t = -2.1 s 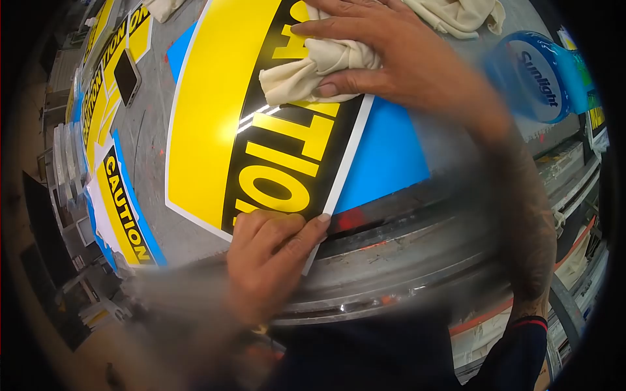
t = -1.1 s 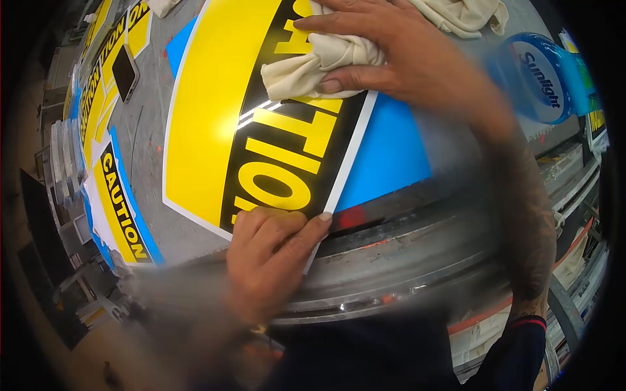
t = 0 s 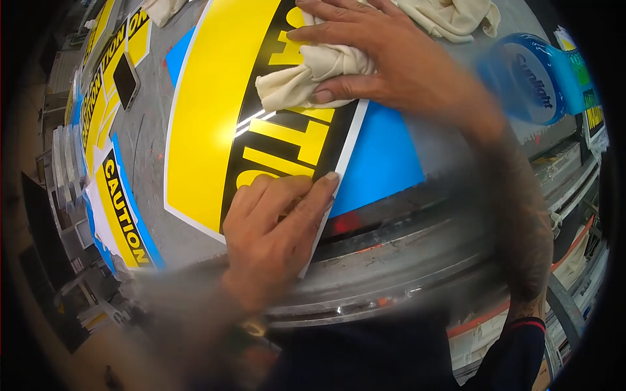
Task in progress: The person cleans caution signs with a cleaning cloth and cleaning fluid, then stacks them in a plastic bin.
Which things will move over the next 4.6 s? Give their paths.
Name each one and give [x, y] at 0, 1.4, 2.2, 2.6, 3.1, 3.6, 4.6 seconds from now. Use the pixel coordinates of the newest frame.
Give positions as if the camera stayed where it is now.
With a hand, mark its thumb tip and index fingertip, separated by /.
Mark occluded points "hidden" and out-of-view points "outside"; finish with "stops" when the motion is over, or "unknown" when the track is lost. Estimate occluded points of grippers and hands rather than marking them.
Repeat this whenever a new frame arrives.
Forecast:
cream cleaning cloth: [313, 74] [277, 63] [234, 219] stops
left hand: [321, 208]/[332, 178] [184, 227]/[156, 197] [165, 212]/[165, 198] [166, 213]/[169, 200] [166, 211]/[170, 200] [166, 211]/[171, 202] [164, 211]/[165, 200]
right hand: [317, 95]/[297, 30] [284, 71]/[266, 24] [253, 239]/[212, 193] [261, 234]/[213, 195] [266, 232]/[215, 196] unknown

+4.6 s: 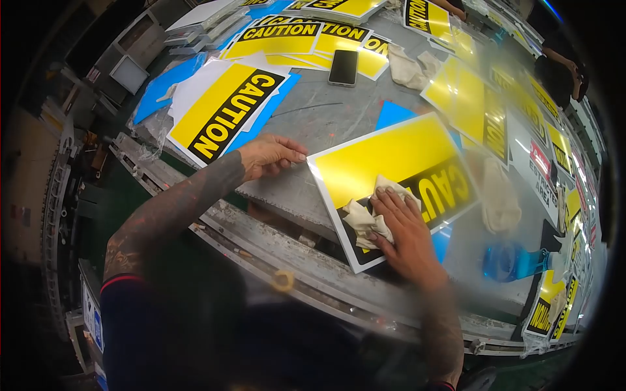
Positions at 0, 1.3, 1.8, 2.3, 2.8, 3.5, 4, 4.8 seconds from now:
cream cleaning cloth: [377, 213] [460, 175] [394, 194] [384, 189] [365, 209] [420, 171] [386, 216] [457, 162]
yellow caution sign: [393, 187] [236, 108] stops
left hand: [304, 159]/[304, 154] [181, 125]/[174, 120] [313, 164]/[321, 138] [336, 181]/[347, 152] stops
right hand: [372, 235]/[374, 197] [458, 196]/[460, 183] [386, 212]/[391, 181] [388, 214]/[387, 183] [367, 236]/[359, 211] [415, 195]/[415, 173] [398, 243]/[392, 208] [445, 170]/[462, 159]

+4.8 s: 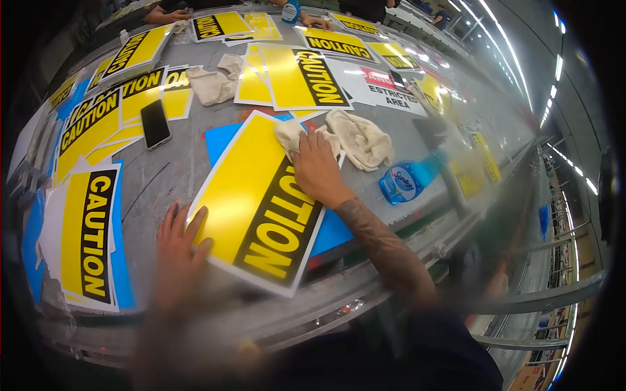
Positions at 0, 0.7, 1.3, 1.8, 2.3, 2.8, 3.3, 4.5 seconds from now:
cream cleaning cloth: [301, 140] [193, 215] [275, 172] [282, 176] [230, 222] [233, 214] [234, 214] [256, 233]
left hand: [209, 241]/[203, 212] [170, 236]/[179, 220] [175, 248]/[184, 225] [175, 246]/[183, 227] [175, 245]/[182, 229] [175, 244]/[183, 229] [175, 244]/[178, 222] [192, 238]/[191, 222]
right hand: [295, 155]/[304, 134] [212, 240]/[192, 214] [290, 194]/[279, 167] [289, 200]/[278, 174] [253, 238]/[227, 214] [251, 230]/[230, 205] [251, 231]/[230, 206] [279, 242]/[258, 223]

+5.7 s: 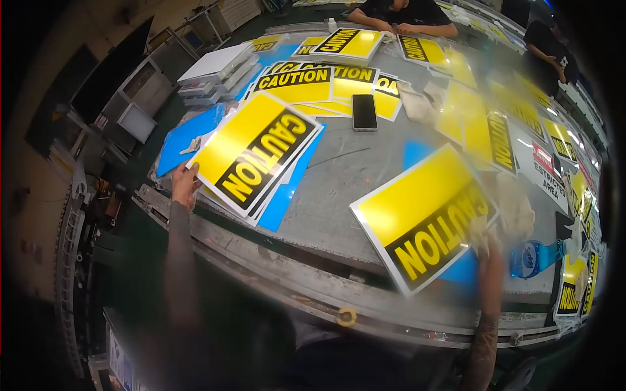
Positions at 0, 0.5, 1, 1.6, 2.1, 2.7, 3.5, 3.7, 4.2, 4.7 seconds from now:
cream cleaning cloth: [481, 233] [478, 187] [457, 196] [442, 217] [436, 252] [475, 210] [456, 161] [436, 154] [377, 195] [434, 180]
left hand: [199, 161]/[198, 158] [309, 186]/[309, 169] [375, 216]/[382, 193] [376, 216]/[381, 192] [375, 215]/[381, 192] [376, 216]/[379, 193] [377, 217]/[383, 192] [376, 219]/[382, 193] [359, 232]/[363, 173] [355, 229]/[368, 189]
right hand: [485, 252]/[487, 234] [480, 204]/[485, 185] [446, 218]/[444, 204] [442, 246]/[437, 233] [446, 269]/[444, 262] [465, 229]/[468, 215] [452, 172]/[450, 158] [434, 170]/[431, 153] [372, 227]/[368, 193] [432, 197]/[427, 178]

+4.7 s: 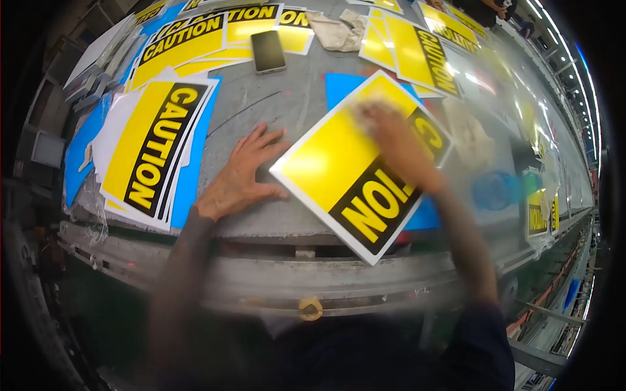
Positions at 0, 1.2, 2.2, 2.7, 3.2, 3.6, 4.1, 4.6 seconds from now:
cream cleaning cloth: [373, 115] [398, 151] [339, 208] [413, 153] [322, 180] [270, 212] [368, 87] [373, 117]
yellow caution sign: [364, 163] [362, 164] [370, 149] [374, 160] [371, 157] [373, 153] [387, 133] [394, 138]
left hand: [285, 198]/[288, 144] [254, 170]/[280, 153] [297, 172]/[292, 149] [309, 183]/[301, 148] [271, 147]/[295, 142] [239, 140]/[290, 143] [268, 145]/[304, 151] [296, 120]/[287, 96]
right hand: [374, 137]/[363, 114] [389, 178]/[390, 144] [350, 249]/[327, 222] [414, 179]/[412, 151] [336, 207]/[321, 175] [287, 230]/[270, 212] [365, 110]/[360, 91] [363, 136]/[357, 109]

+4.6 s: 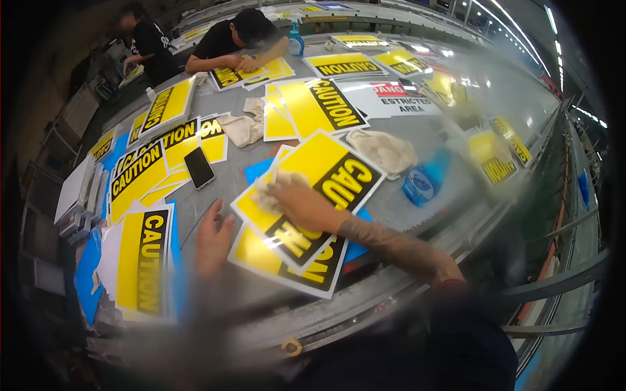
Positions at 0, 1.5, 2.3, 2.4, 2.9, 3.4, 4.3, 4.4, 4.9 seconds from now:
cream cleaning cloth: [282, 191] [341, 158] [288, 237] [285, 235] [289, 232] [272, 183] [245, 252] [255, 261] [256, 241]
yellow caution sign: [308, 195] [138, 248] [144, 259] stops
yellow caution sign: [291, 254] [291, 254] [291, 254] [291, 254] [291, 254] [280, 227] [292, 211] [288, 215] [291, 222]
left hand: [230, 218]/[220, 202] [99, 280]/[93, 274] [235, 267]/[228, 254] [234, 268]/[226, 258] [226, 250]/[222, 237] [237, 256]/[232, 244] [223, 245]/[232, 243] [219, 245]/[233, 247] [231, 248]/[233, 243]
right hand: [280, 208]/[267, 191] [355, 171]/[348, 158] [305, 257]/[284, 241] [305, 257]/[285, 240] [305, 259]/[285, 241] [285, 202]/[270, 188] [268, 259]/[250, 250] [276, 265]/[255, 258] [277, 251]/[257, 247]

